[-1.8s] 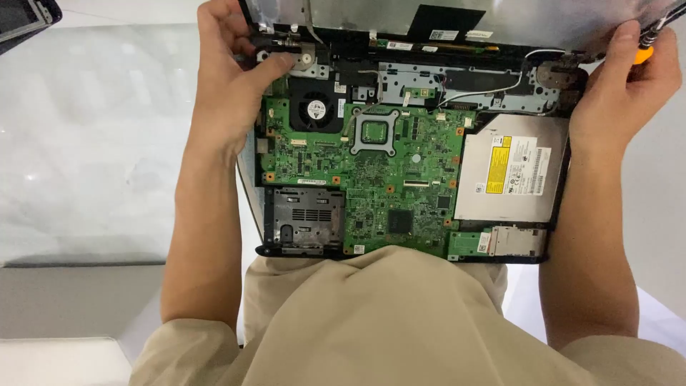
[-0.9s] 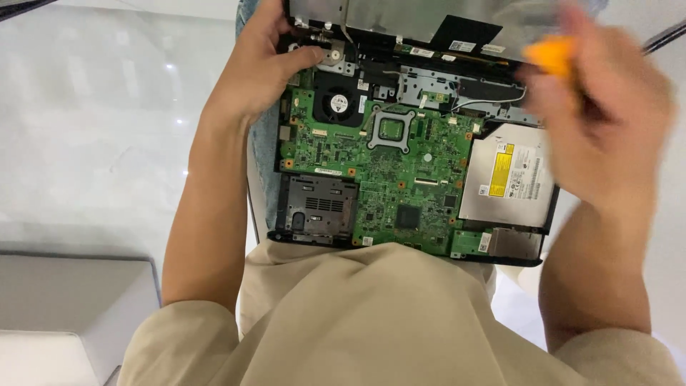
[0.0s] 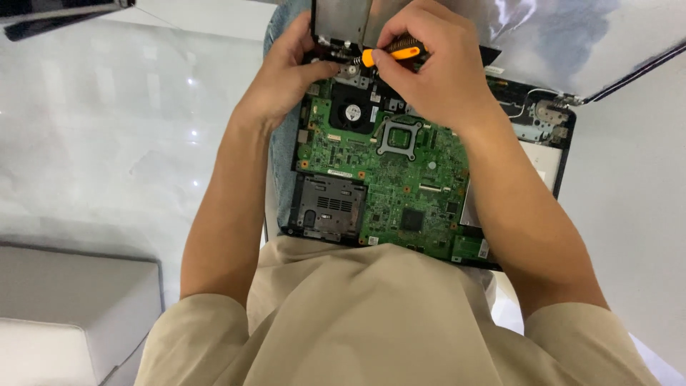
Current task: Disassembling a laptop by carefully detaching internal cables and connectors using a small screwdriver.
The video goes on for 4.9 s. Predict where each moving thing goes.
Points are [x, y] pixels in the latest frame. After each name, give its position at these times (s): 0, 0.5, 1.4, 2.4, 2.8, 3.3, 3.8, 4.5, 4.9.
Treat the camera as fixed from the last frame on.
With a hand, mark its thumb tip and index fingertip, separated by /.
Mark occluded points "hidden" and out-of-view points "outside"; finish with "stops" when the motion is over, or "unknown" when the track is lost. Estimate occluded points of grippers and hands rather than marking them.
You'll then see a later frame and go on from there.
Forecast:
opened laptop with exposed green motherboard: [422, 140] [424, 143] [422, 146] [419, 145] [419, 145] [420, 144] [421, 151] [418, 162] [419, 148]
small orange and black screwdriver: [394, 53] [482, 76] [413, 79] [382, 63] [365, 58] [343, 41] [348, 55] [342, 61] [340, 53]
left hand: [339, 68]/[341, 17] [349, 73]/[347, 19] [340, 86]/[339, 15] [337, 82]/[343, 33] [336, 79]/[343, 37] [335, 73]/[341, 39] [332, 54]/[347, 20] outside [308, 14]/[311, 29]
right hand: [377, 47]/[383, 49] [474, 69]/[476, 61] [400, 87]/[408, 71] [368, 68]/[374, 60] [352, 67]/[357, 59] [327, 52]/[336, 41] [333, 54]/[347, 36] [319, 48]/outside [328, 55]/[326, 51]

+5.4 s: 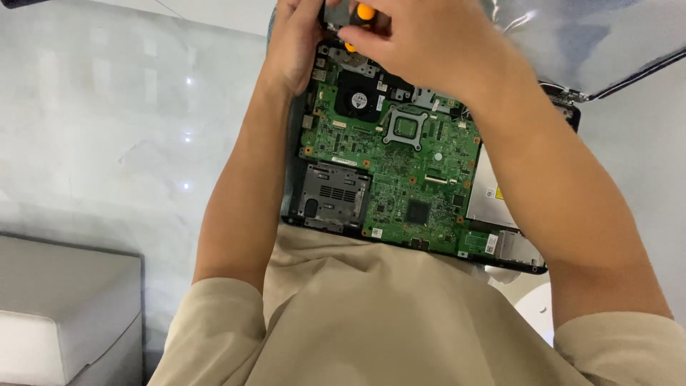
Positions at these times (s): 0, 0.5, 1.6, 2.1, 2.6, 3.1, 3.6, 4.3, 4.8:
opened laptop with exposed green motherboard: [427, 131] [431, 134] [431, 138] [433, 141] [433, 140] [432, 139] [432, 139] [432, 138] [434, 143]
small orange and black screwdriver: [357, 27] [361, 29] [361, 29] [352, 17] [361, 22] [354, 9] [359, 19] [360, 16] [368, 21]
left hand: outside/[330, 9] outside outside outside outside [343, 1]/outside [346, 1]/outside [347, 2]/outside outside
right hand: [349, 33]/[349, 16] [347, 22]/[389, 34] [353, 19]/[366, 21] [336, 29]/outside [331, 35]/outside [322, 27]/outside [334, 37]/outside [350, 29]/outside [350, 24]/[367, 20]

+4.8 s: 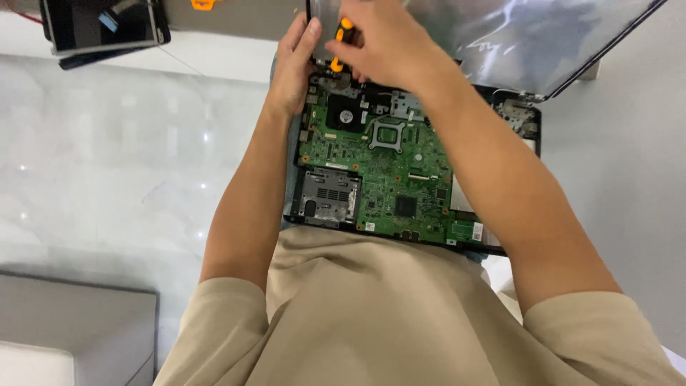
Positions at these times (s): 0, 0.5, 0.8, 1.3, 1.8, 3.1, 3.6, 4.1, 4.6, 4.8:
small orange and black screwdriver: [341, 45] [337, 52] [339, 60] [341, 59] [339, 65] [330, 68] [346, 64] [333, 61] stops
left hand: [316, 24]/[331, 12] outside outside/[321, 45] outside outside [300, 1]/[306, 39] [299, 7]/[329, 26] [307, 23]/[308, 38] [300, 19]/[314, 32] [302, 17]/[307, 39]
right hand: [328, 48]/[340, 45] [325, 45]/[342, 36] [344, 72]/[343, 58] [338, 66]/[357, 62] [335, 59]/[358, 56] [332, 65]/[338, 58] [337, 60]/[359, 60] [345, 56]/[341, 64] [358, 57]/[351, 71] [350, 62]/[340, 68]

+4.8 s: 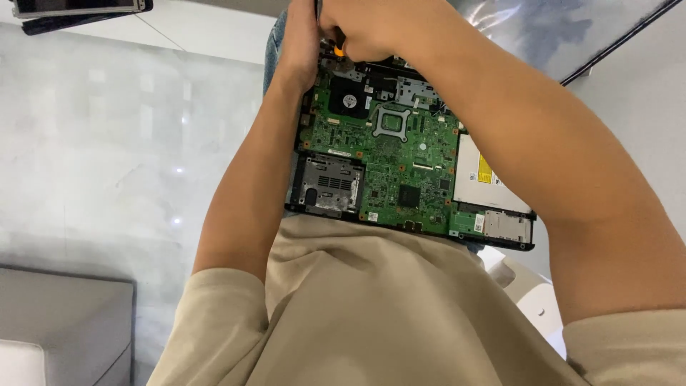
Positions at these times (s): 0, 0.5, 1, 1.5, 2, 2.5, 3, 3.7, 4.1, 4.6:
small orange and black screwdriver: [340, 44] [342, 46] [342, 43] [343, 39] [340, 30] [341, 39] [343, 48] hidden hidden hidden
left hand: outside/[313, 13] outside/[322, 16] outside outside outside outside outside outside outside outside
right hand: [358, 42]/[347, 47] [348, 40]/[359, 43] [353, 44]/[362, 31] [343, 45]/[338, 21] [340, 28]/[341, 30] [334, 32]/[352, 39] [347, 40]/outside [334, 34]/[348, 40] [339, 32]/[350, 39] [349, 33]/[354, 42]

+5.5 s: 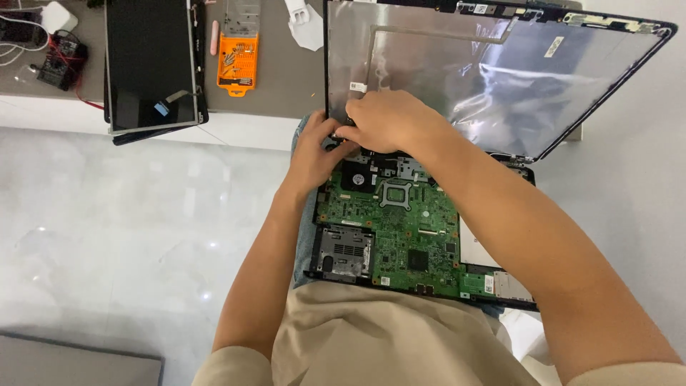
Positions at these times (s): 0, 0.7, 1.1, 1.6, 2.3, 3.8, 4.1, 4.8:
left hand: [352, 143]/[340, 142] [355, 147]/[341, 142] [354, 144]/[338, 139] [351, 142]/[335, 143] [358, 146]/[344, 137] [319, 97]/[326, 97] [322, 98]/[324, 90] [321, 98]/[323, 88]
right hand: [340, 129]/[358, 116] [344, 129]/[334, 110] [340, 124]/[336, 109] [342, 127]/[336, 110] [347, 129]/[341, 108] [348, 126]/[332, 117] [341, 126]/[331, 117] [342, 122]/[345, 113]

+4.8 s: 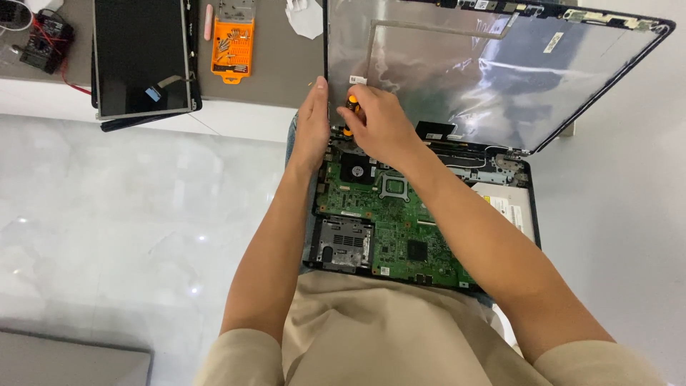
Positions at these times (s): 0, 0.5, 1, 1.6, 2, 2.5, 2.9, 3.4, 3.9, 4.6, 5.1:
opened laptop with exposed green motherboard: [411, 188] [413, 187] [401, 182] [417, 194] [424, 207] [425, 218] [422, 212] [421, 211] [410, 193] [409, 190] [412, 183]
small orange and black screwdriver: [350, 115] [360, 104] [566, 195] [558, 157] [554, 160] hidden hidden hidden [561, 136] [555, 151] [550, 146]
left hand: [322, 83]/[323, 73] [324, 83]/[328, 76] [331, 79]/[341, 85] [306, 58]/[323, 85] [227, 34]/[231, 31] [234, 24]/[239, 30] [237, 19]/[241, 29] [238, 28]/[245, 34] outside/[242, 4] [304, 77]/[307, 81] [431, 111]/[435, 110]
right hand: [343, 107]/[346, 99] [352, 99]/[361, 86] [571, 135]/[562, 135] [559, 127]/[565, 153] [556, 132]/[555, 147] [558, 139]/[546, 144] [554, 134]/[540, 137] [552, 135]/[546, 133] [543, 126]/[549, 125] [537, 130]/[532, 143] [523, 145]/[528, 133]

